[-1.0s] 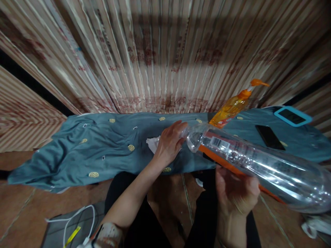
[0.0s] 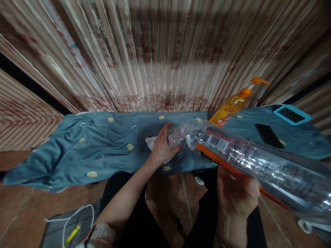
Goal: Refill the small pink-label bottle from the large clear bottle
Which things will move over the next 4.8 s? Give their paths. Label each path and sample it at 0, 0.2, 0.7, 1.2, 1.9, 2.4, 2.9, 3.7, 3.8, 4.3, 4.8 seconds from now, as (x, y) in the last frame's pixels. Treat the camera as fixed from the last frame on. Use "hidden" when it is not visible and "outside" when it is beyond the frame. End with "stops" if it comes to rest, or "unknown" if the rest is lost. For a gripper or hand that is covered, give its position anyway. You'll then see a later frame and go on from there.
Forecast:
large clear bottle with orange label: (254, 165) (256, 165) (252, 167) (249, 169) (253, 170) (253, 170) (254, 169) (253, 172) (254, 172) hidden hidden

